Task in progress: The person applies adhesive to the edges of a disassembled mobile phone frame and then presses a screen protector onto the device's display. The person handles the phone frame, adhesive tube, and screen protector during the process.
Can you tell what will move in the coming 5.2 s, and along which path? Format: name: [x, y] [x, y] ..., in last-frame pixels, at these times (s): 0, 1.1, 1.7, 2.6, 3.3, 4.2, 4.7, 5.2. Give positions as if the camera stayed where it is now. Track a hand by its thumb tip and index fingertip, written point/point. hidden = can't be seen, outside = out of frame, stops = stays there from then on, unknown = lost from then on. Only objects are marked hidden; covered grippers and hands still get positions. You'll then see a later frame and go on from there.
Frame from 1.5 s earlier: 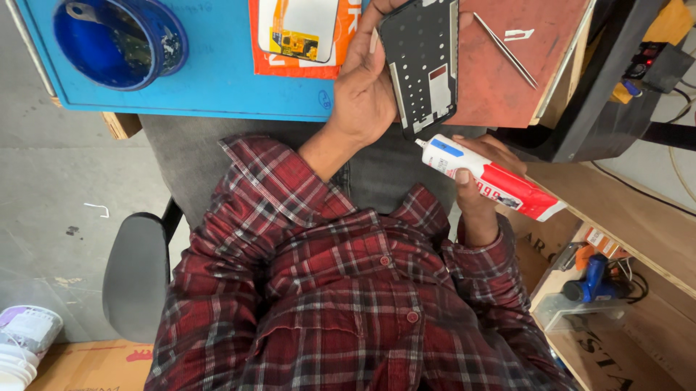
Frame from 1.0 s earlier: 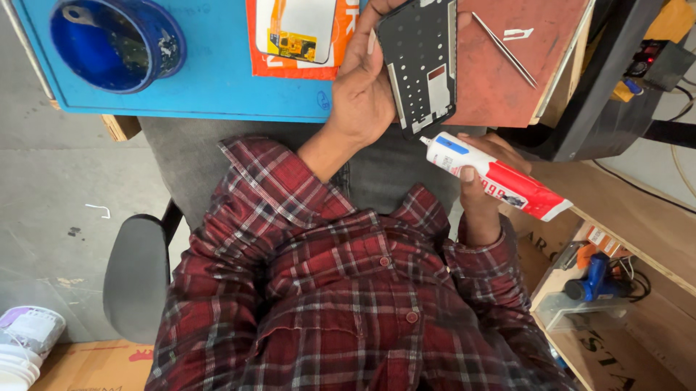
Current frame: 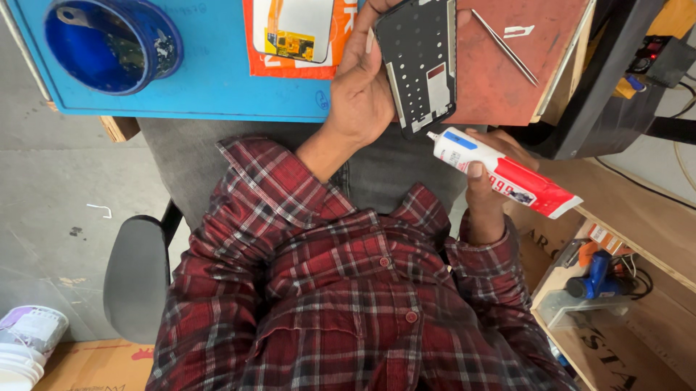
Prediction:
red and white adhesive tube: [503, 174] [520, 166] [526, 164] [532, 162] [531, 162] [532, 156] [534, 158] [564, 132]
right hand: [471, 164]/[472, 130] [489, 154]/[491, 127] [495, 151]/[495, 124] [502, 149]/[502, 122] [499, 148]/[499, 121] [501, 142]/[504, 112] [505, 142]/[505, 114] [557, 136]/[550, 97]

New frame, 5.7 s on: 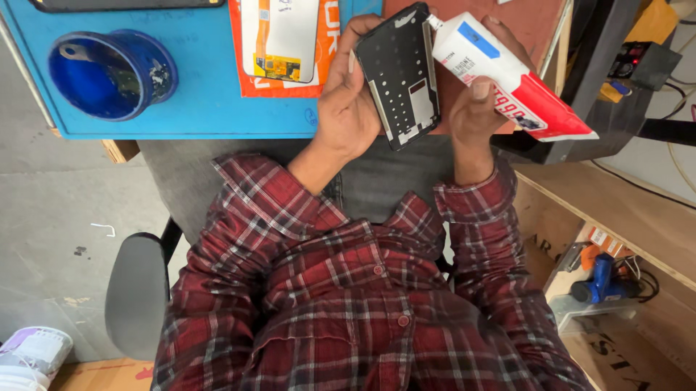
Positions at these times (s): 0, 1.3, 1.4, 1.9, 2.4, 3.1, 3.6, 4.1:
right hand: [484, 76]/[497, 41] [475, 76]/[490, 33] [468, 83]/[484, 35] [483, 68]/[495, 35] [482, 73]/[496, 36] [487, 76]/[502, 40] [489, 78]/[505, 44] [487, 82]/[505, 48]

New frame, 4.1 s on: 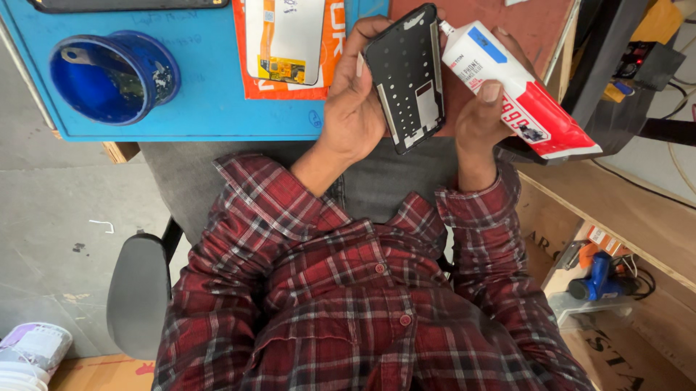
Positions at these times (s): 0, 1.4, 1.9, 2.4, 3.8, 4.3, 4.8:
red and white adhesive tube: [517, 93] [507, 104] [505, 110] [505, 119] [493, 146] [480, 156] [483, 166]
right hand: [492, 82]/[509, 47] [484, 94]/[500, 50] [482, 99]/[491, 56] [480, 107]/[491, 64] [466, 130]/[485, 92] [451, 140]/[480, 104] [454, 149]/[481, 117]

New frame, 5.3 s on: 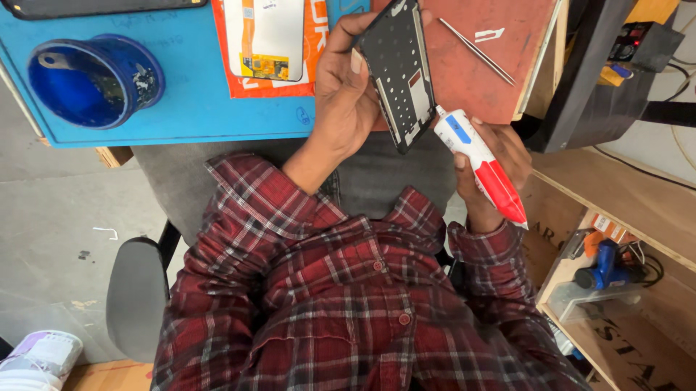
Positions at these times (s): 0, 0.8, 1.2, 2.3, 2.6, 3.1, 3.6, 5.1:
red and white adhesive tube: [482, 167] [489, 168] [493, 166] [545, 79] [486, 124] [467, 122] [466, 121] [479, 118]
left hand: [360, 65]/[379, 28] [351, 63]/[373, 33] [350, 62]/[373, 32] [345, 65]/[371, 38] [351, 70]/[374, 41] [353, 74]/[380, 44] stops
right hand: [453, 150]/[476, 118] [458, 155]/[479, 120] [467, 158]/[482, 125] [502, 88]/[524, 33] [426, 121]/[457, 61] [407, 110]/[445, 50] [408, 103]/[444, 40] [424, 98]/[440, 63]

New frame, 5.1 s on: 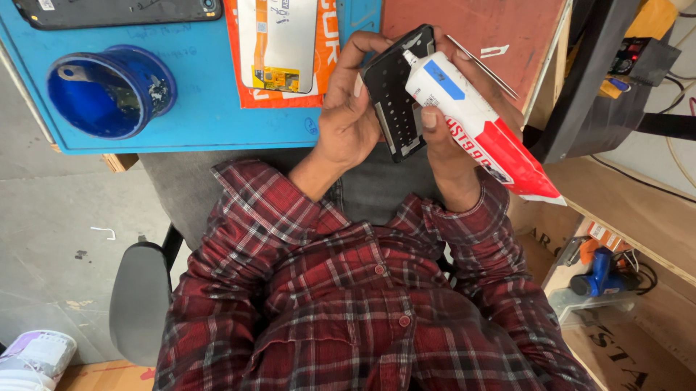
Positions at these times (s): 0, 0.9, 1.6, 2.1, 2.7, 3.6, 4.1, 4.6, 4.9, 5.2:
black phone frame: [399, 92] [401, 92] [404, 97] [368, 126] [373, 115] [382, 121] stops
red and white adhesive tube: [481, 129] [486, 129] [474, 65] [465, 20] [398, 19] [397, 26] stops
small white tube cap: hidden hidden hidden hidden hidden [443, 103] [448, 101] [445, 104] [433, 84] [438, 89]
left hand: [360, 87]/[388, 53] [361, 89]/[384, 55] [363, 90]/[391, 55] [310, 120]/[343, 88] [327, 98]/[358, 73] [341, 108]/[369, 81] [348, 109]/[376, 83] stops
right hand: [427, 109]/[442, 74] [430, 114]/[461, 50] [629, 29]/outside [452, 71]/outside outside/[484, 8] [440, 105]/[450, 96] [443, 104]/[453, 92] [440, 105]/[452, 94] [433, 89]/[446, 75] [437, 96]/[448, 86]

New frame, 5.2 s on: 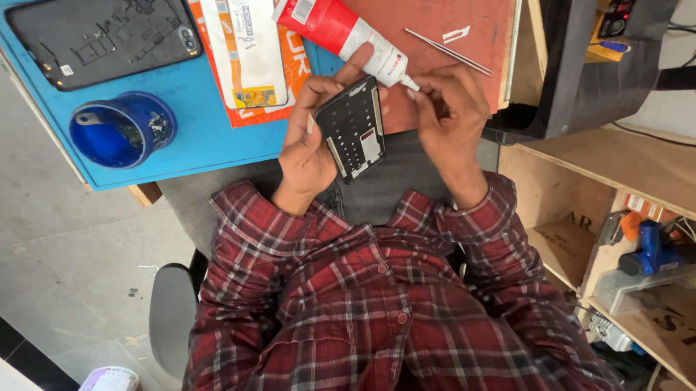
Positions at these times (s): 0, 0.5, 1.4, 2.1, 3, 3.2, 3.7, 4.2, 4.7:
black phone frame: [350, 128] [351, 128] [342, 131] [338, 130] [326, 131] [324, 131] [324, 134] [323, 131] [299, 147]
left hand: [316, 123]/[340, 91] [311, 116]/[340, 90] [294, 116]/[326, 79] [285, 108]/[318, 78] [271, 116]/[300, 74] [268, 116]/[300, 77] [266, 116]/[298, 75] [265, 114]/[292, 78] [239, 142]/[265, 101]
right hand: [412, 91]/[420, 80] [411, 85]/[419, 71] [419, 78]/[425, 72] outside/[529, 16] [393, 186]/[394, 160] [393, 191]/[395, 163] [448, 164]/[431, 148] [495, 118]/[508, 88] [474, 132]/[488, 133]

